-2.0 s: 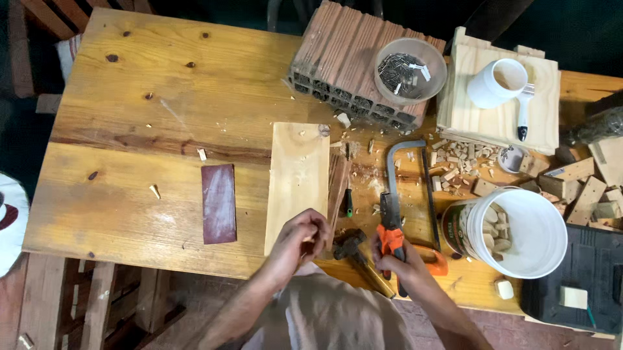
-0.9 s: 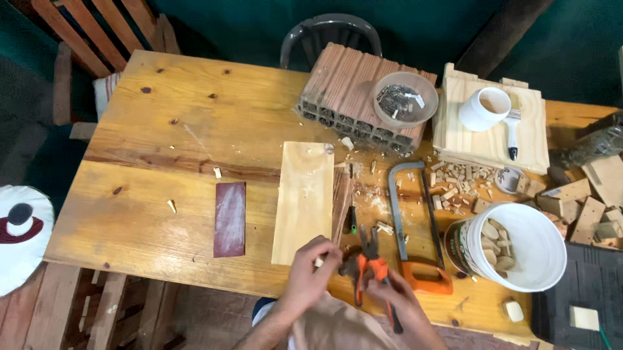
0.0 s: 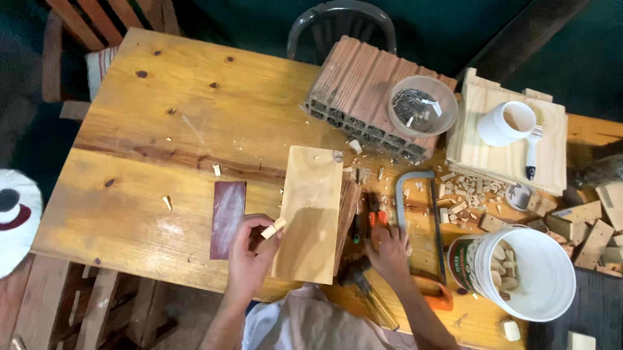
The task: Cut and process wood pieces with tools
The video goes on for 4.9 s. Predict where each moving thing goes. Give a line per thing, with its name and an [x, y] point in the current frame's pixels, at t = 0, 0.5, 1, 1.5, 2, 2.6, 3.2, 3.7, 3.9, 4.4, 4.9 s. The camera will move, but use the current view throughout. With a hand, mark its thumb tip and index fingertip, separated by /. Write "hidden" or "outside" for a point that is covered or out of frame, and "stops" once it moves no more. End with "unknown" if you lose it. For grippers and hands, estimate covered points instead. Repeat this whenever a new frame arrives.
small broken wood half: [273, 228] [266, 227] [285, 222] [330, 234] [327, 259] [323, 264] [288, 268] [287, 264] [293, 271] [286, 278] [290, 282]
small broken wood half: [355, 146] [355, 146] [366, 163] [345, 253] [335, 273] [326, 278] [291, 280] [285, 275] [290, 282] [273, 290] [283, 297]
left hand: [280, 234]/[273, 229] [272, 229]/[270, 222] [281, 227]/[287, 219] [325, 242]/[327, 225] [321, 270]/[318, 251] [318, 280]/[317, 257] [291, 274]/[289, 262] [273, 256]/[287, 256] [284, 280]/[290, 262] [270, 289]/[279, 267] [280, 294]/[284, 275]
right hand: [368, 243]/[375, 234] [358, 165]/[359, 153] [363, 168]/[373, 165] [349, 257]/[350, 239] [337, 278]/[335, 255] [328, 284]/[323, 258] [289, 284]/[291, 260] [285, 283]/[296, 259] [285, 292]/[303, 266] [291, 295]/[295, 275] [298, 301]/[301, 281]

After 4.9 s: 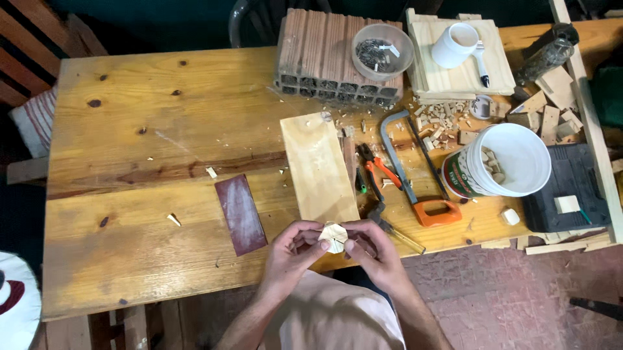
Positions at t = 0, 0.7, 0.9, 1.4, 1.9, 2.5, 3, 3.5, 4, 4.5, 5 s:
small broken wood half: [333, 232] [423, 234] [434, 222] [504, 113] hidden hidden hidden hidden hidden hidden hidden
small broken wood half: [334, 245] [429, 238] [436, 227] [503, 118] hidden hidden hidden hidden hidden hidden hidden
square wood block: hidden hidden hidden hidden hidden hidden hidden hidden [502, 162] [449, 208] [365, 212]
left hand: [329, 245]/[325, 230] [425, 243]/[422, 235] [430, 236]/[423, 228] [405, 230]/[408, 233] [377, 221]/[390, 217] [387, 207]/[397, 208] [399, 212]/[407, 214] [408, 214]/[416, 217] [413, 218]/[416, 206] [459, 221]/[445, 194] [362, 209]/[363, 193]
right hand: [348, 244]/[342, 229] [427, 248]/[431, 239] [436, 231]/[442, 221] [507, 127]/[528, 100] [486, 169]/[481, 171] [509, 152]/[495, 150] [480, 168]/[485, 171] [478, 178]/[479, 170] [522, 173]/[520, 157] [482, 207]/[474, 208] [370, 228]/[367, 200]

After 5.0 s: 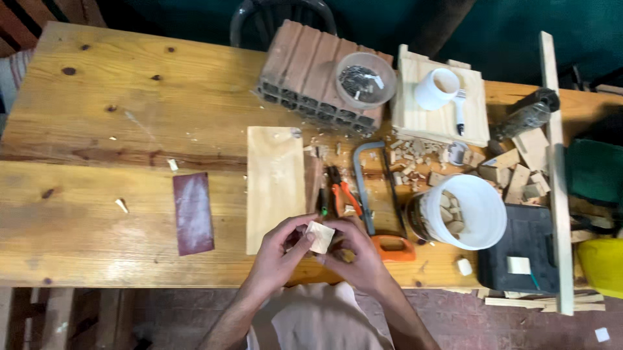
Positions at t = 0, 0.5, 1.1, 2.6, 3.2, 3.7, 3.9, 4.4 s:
orange-handled pliers: [340, 188] [340, 188] [340, 188] [350, 184] [334, 221] [335, 219] [333, 220] [320, 214]
square wood block: [319, 237] [287, 190] [296, 183] [295, 184] [297, 189] [302, 192] [306, 193] [314, 172]
left hand: [313, 235]/[319, 218] [220, 211]/[230, 208] [212, 209]/[217, 200] [301, 197]/[293, 174] [308, 206]/[290, 179] [314, 210]/[297, 182] [317, 213]/[301, 182] [342, 259]/[317, 213]
right hand: [320, 255]/[322, 225] [287, 206]/[299, 179] [379, 214]/[380, 204] [356, 191]/[360, 191] [341, 232]/[331, 238] [341, 232]/[330, 236] [339, 239]/[339, 240] [322, 225]/[307, 226]

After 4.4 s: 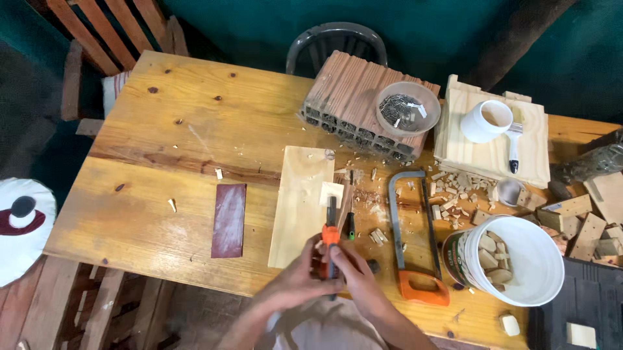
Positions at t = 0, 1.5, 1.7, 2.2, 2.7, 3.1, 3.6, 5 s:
orange-handled pliers: [331, 236] [287, 230] [281, 237] [234, 236] [235, 222] [246, 223] stops
square wood block: [332, 194] [321, 217] [314, 223] [300, 206] [289, 195] [296, 194] stops
light rectangular wooden board: [303, 207] [303, 207] [303, 207] [303, 207] [303, 207] [303, 207] [306, 207] [327, 217]
left hand: [345, 285]/[329, 235] [263, 244]/[271, 232] [253, 252]/[263, 245] [226, 250]/[236, 241] [234, 238]/[229, 222] [247, 221]/[247, 223] [289, 199]/[283, 187] [296, 215]/[303, 211]
right hand: [332, 248]/[319, 247] [329, 254]/[341, 212] [324, 239]/[319, 213] [319, 227]/[317, 203] [317, 221]/[318, 198] [356, 239]/[356, 230] [332, 241]/[341, 220] [356, 222]/[342, 229]

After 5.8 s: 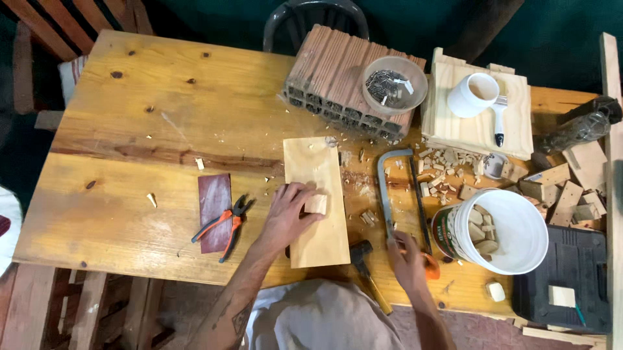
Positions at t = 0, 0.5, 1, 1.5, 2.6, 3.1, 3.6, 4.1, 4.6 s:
square wood block: [315, 203] [317, 197] [310, 187] [305, 182] [306, 171] [308, 167] [306, 159] [311, 171] [304, 166]
hacksaw with orange handle: [404, 212] [404, 211] [361, 181] [337, 183] [328, 176] [333, 183] [324, 167] [346, 196] [319, 151]
left hand: [324, 217]/[317, 192] [319, 203]/[316, 183] [322, 201]/[312, 175] [325, 203]/[317, 175] [324, 204]/[318, 179] [325, 204]/[322, 180] stops
right hand: [391, 241]/[389, 232] [392, 277]/[400, 264] [397, 254]/[384, 258] [380, 249]/[380, 259] [375, 238]/[373, 250] [368, 249]/[362, 254] [357, 230]/[358, 235] [390, 263]/[390, 277] [361, 213]/[353, 219]

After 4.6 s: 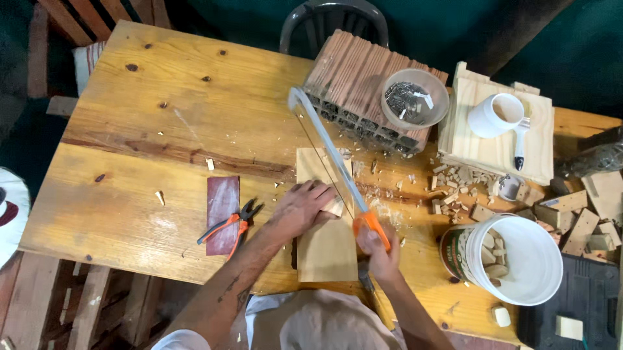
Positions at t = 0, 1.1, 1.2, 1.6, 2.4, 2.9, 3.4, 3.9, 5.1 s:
hacksaw with orange handle: [334, 166] [350, 197] [336, 177] [364, 215] [357, 212] [348, 198] [335, 170] [346, 196] [351, 205]
left hand: [339, 220]/[335, 191] [333, 224]/[332, 198] [334, 221]/[331, 195] [334, 219]/[334, 194] [331, 222]/[333, 197] [332, 222]/[332, 195] [335, 219]/[336, 196] [332, 224]/[332, 197] [326, 214]/[328, 186]
right hand: [372, 232]/[363, 237] [386, 264]/[370, 258] [370, 245]/[378, 259] [409, 285]/[390, 285] [399, 283]/[388, 291] [393, 272]/[375, 273] [366, 235]/[368, 251] [372, 264]/[378, 280] [393, 274]/[393, 290]

